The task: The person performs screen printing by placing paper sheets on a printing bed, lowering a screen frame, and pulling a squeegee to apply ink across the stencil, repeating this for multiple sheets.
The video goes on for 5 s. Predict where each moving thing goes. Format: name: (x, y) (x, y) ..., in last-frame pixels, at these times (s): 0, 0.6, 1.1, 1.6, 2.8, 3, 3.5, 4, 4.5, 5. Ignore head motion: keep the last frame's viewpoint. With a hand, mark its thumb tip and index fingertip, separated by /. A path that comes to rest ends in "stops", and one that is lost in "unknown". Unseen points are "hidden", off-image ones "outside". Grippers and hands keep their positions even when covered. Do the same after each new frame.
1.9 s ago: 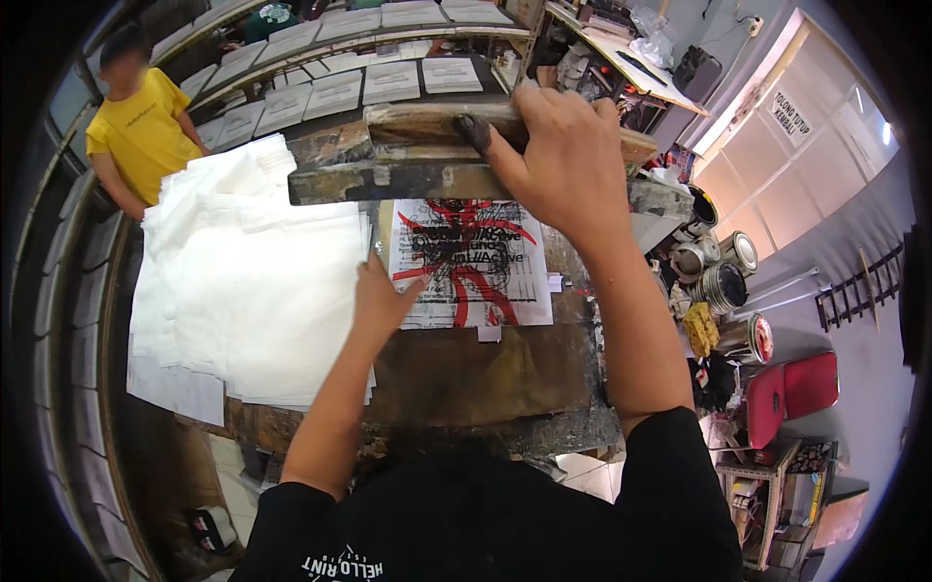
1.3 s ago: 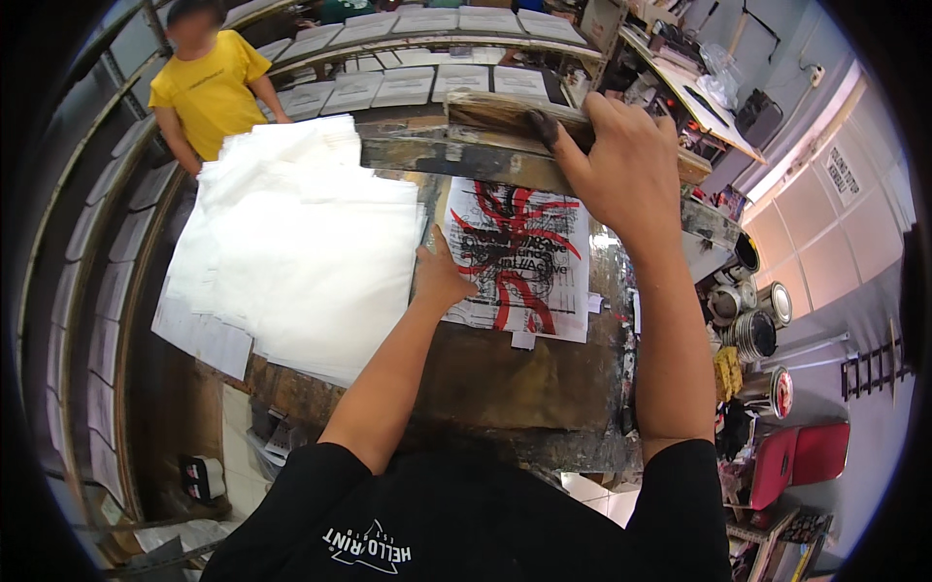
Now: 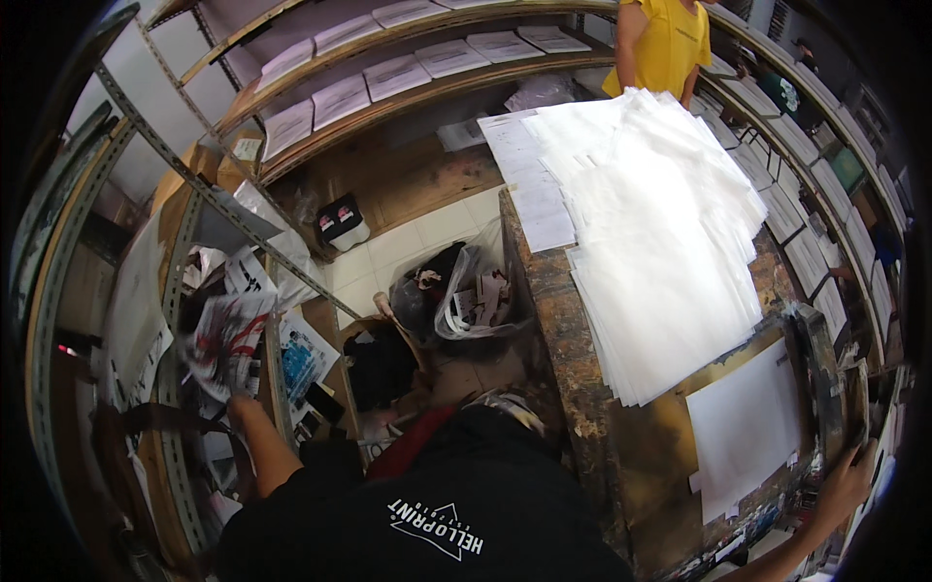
wooden screen printing frame: (830, 415) (832, 395) (830, 426) (843, 441) (839, 425) (837, 433) (769, 436) (748, 428) stops
wooden squeegee: (859, 429) (860, 413) (855, 434) (867, 434) (865, 428) (860, 432) (745, 461) (798, 400) (791, 398) (744, 439)
white sheet: (670, 298) (670, 298) (697, 342) (734, 434) (754, 441) (776, 454) stops
left hand: (227, 384)/(231, 381) (379, 247)/(372, 229) (695, 416)/(717, 389) (718, 497)/(746, 483) (652, 528)/(697, 500) (724, 457)/(752, 417) (665, 423)/(692, 358) (639, 425)/(666, 364) stops
right hand: (859, 445)/(875, 439) (856, 436)/(867, 442) (859, 419)/(865, 435) (873, 407)/(872, 431) (869, 405)/(872, 429) (860, 416)/(867, 432) (738, 472)/(761, 459) (790, 410)/(806, 396) (784, 408)/(798, 396) (741, 448)/(751, 437)

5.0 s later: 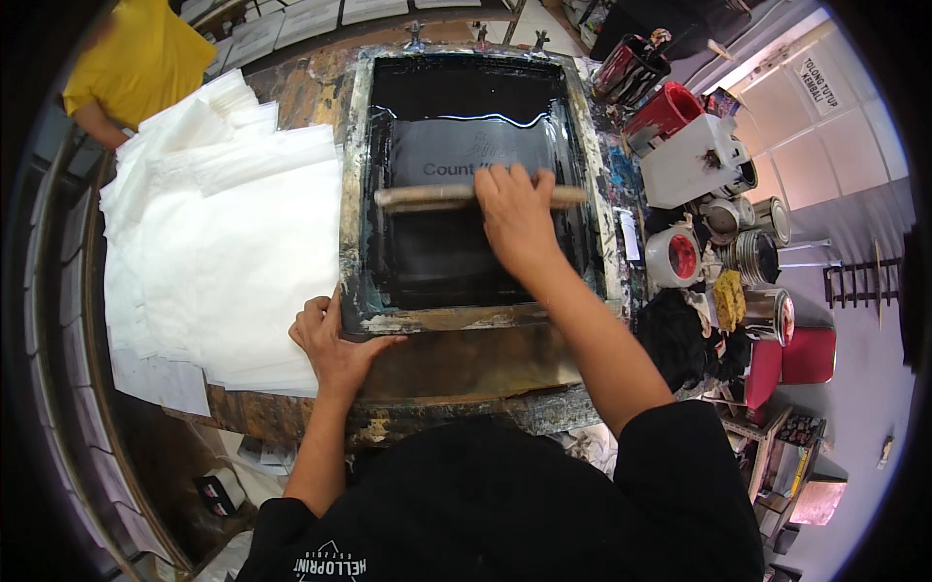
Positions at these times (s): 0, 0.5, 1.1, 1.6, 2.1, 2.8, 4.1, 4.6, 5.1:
wooden screen printing frame: (478, 182) (479, 176) (510, 101) (498, 68) (508, 18) (490, 10) (476, 173) (471, 175) (468, 177)
wooden squeegee: (481, 196) (494, 264) (551, 34) outside outside outside (505, 233) (494, 84) (483, 98)
white sheet: (487, 223) (487, 223) (487, 223) (473, 195) (475, 189) (238, 264) (152, 293) stops
left hand: (399, 340)/(342, 290) (399, 325)/(338, 280) (292, 213)/(232, 180) (392, 134)/(391, 126) (393, 104)/(389, 102) (171, 342)/(173, 349) (401, 332)/(331, 282) (408, 341)/(333, 286) (404, 345)/(330, 291)
right hand: (491, 203)/(481, 186) (493, 280)/(497, 261) (513, 31)/(559, 16) outside outside outside (529, 252)/(517, 221) (505, 103)/(498, 77) (493, 112)/(485, 85)

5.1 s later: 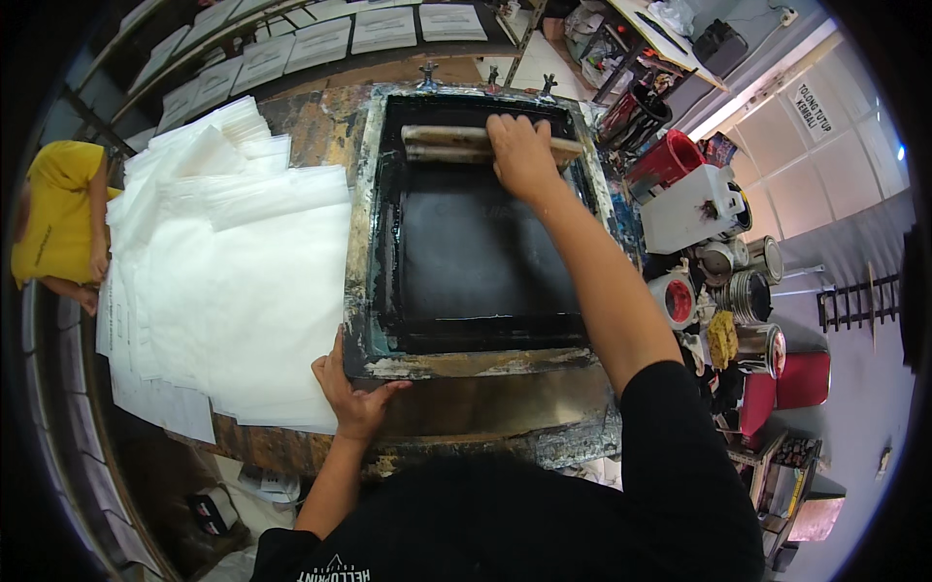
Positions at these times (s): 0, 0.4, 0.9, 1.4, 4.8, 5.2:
wooden screen printing frame: (478, 226) (490, 226) (512, 217) (539, 227) (490, 93) (461, 139)
wooden squeegee: (492, 144) (512, 322) (543, 285) (571, 210) hidden (564, 89)
LIKE HYPE SNEAKERS printed sheet: hidden hidden hidden hidden outside (234, 501)
left hand: (412, 386)/(340, 331) (409, 371)/(342, 322) (388, 323)/(306, 274) (396, 376)/(286, 332) outside (327, 435)/(294, 422)
right hand: (501, 158)/(495, 132) (516, 333)/(519, 311) (512, 299)/(554, 281) (549, 205)/(587, 191) (606, 119)/(622, 88) (596, 128)/(605, 108)

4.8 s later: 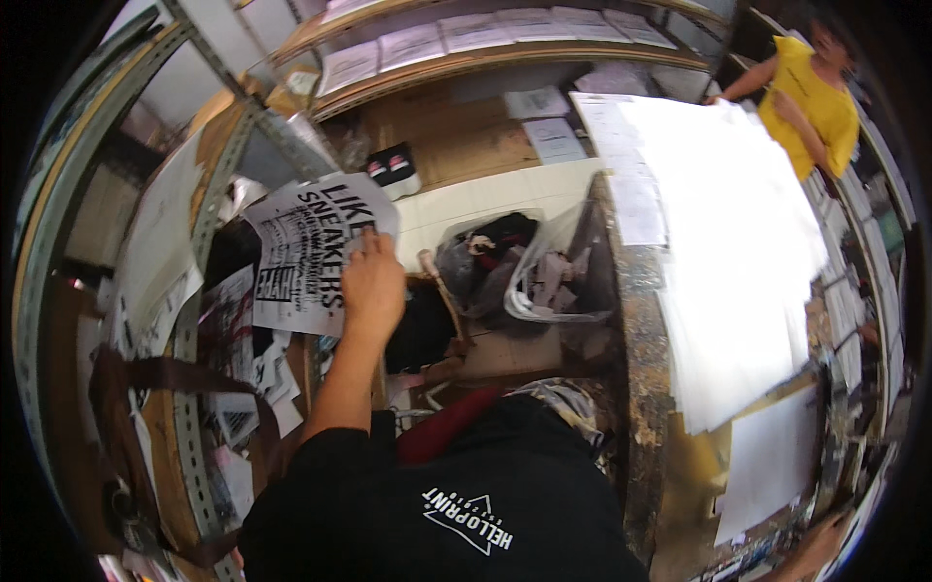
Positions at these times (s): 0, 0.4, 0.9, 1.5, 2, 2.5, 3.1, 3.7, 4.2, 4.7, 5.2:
wooden screen printing frame: (845, 444) (842, 444) (850, 463) (848, 477) (820, 477) (773, 466) (767, 461) (780, 471) (829, 489) (852, 487) (854, 490)
wooden squeegee: hidden (860, 483) hidden hidden (807, 502) (734, 496) (807, 445) (823, 469) (831, 506) hidden hidden
LIKE HYPE SNEAKERS printed sheet: (313, 255) (710, 323) (752, 428) (764, 470) (770, 493) (770, 493) (770, 493) (770, 493) (770, 493) (769, 472) (783, 478)
left hand: (384, 265)/(377, 246) (705, 395)/(727, 372) (680, 497)/(695, 502) (679, 514)/(719, 501) (777, 434)/(802, 382) (689, 437)/(729, 387) (679, 444)/(721, 382) (703, 444)/(741, 378) (816, 424)/(831, 357) (715, 438)/(752, 388) (763, 424)/(772, 405)

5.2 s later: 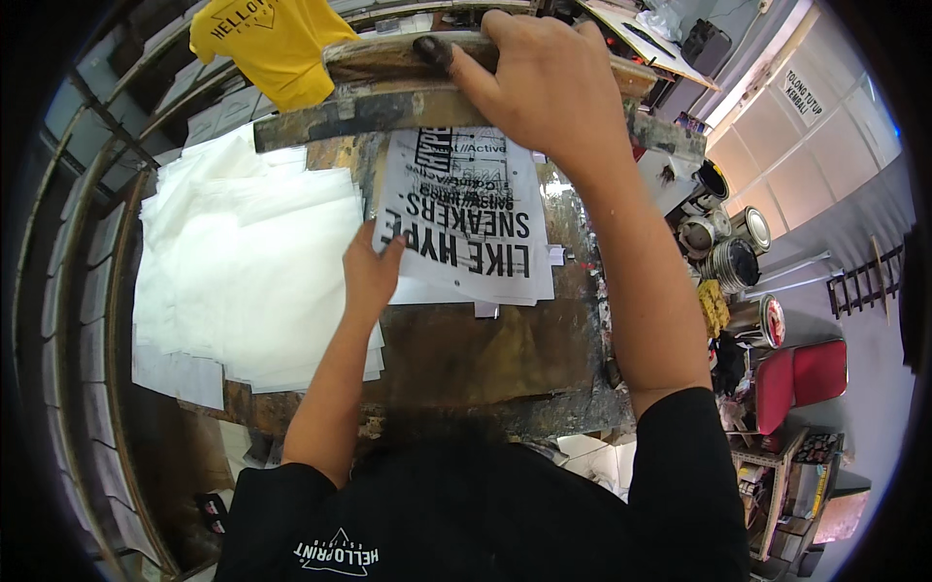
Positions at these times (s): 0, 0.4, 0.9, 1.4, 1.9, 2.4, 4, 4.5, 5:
wooden screen printing frame: (473, 109) (434, 122) (437, 139) (435, 128) (444, 128) (447, 111) (450, 111) (451, 110) (460, 110)
wooden squeegee: (495, 61) hidden hidden hidden (467, 78) (494, 58) (471, 61) stops
LIKE HYPE SNEAKERS printed sheet: (466, 215) (400, 259) (412, 271) (400, 281) (289, 394) outside hidden hidden hidden
white sheet: (291, 279) (291, 279) (291, 279) (291, 279) (291, 279) (291, 279) (383, 236) (393, 244) (390, 235)
left hand: (399, 244)/(385, 226) (339, 313)/(321, 290) (341, 348)/(326, 305) (335, 354)/(322, 312) (226, 451)/(220, 428) outside (468, 273)/(453, 248) (435, 184)/(430, 165) (456, 244)/(437, 240)
right hand: (449, 56)/(497, 46) (441, 53)/(504, 80) (446, 72)/(506, 99) (455, 77)/(512, 99) (513, 71)/(531, 35) (531, 56)/(544, 27) (451, 60)/(502, 46) stops

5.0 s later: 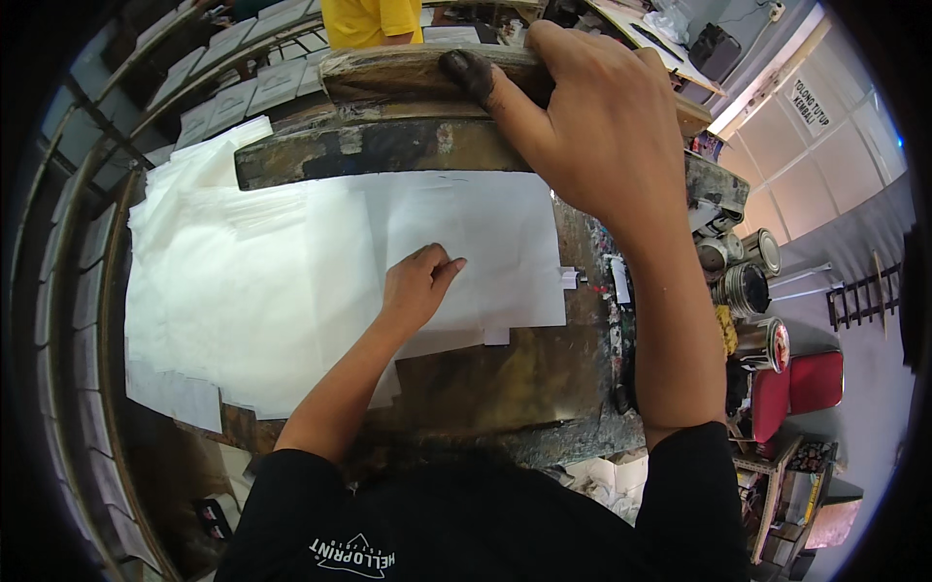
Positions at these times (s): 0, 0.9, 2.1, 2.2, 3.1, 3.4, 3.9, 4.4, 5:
wooden screen printing frame: (488, 145) (493, 135) (497, 205) (485, 207) (477, 235) (472, 238) stops
wooden squeegee: (513, 81) (519, 71) (518, 170) (509, 246) (489, 142) (484, 142) (494, 301) (494, 311) (481, 174)
white sheet: (396, 269) (476, 244) (479, 303) (479, 303) hidden hidden hidden hidden hidden
left hand: (465, 271)/(444, 265) (541, 282)/(529, 239) (347, 277)/(296, 212) (378, 320)/(330, 243) (412, 388)/(345, 328) (411, 389)/(344, 331) (411, 379)/(346, 322) (410, 376)/(356, 325) (406, 394)/(349, 338)
right hand: (486, 84)/(544, 60) (472, 63)/(539, 66) (483, 178)/(532, 148) (493, 267)/(522, 228) (500, 154)/(491, 129) (491, 150)/(484, 127) (511, 310)/(500, 288) (510, 328)/(501, 299) (495, 184)/(484, 165)

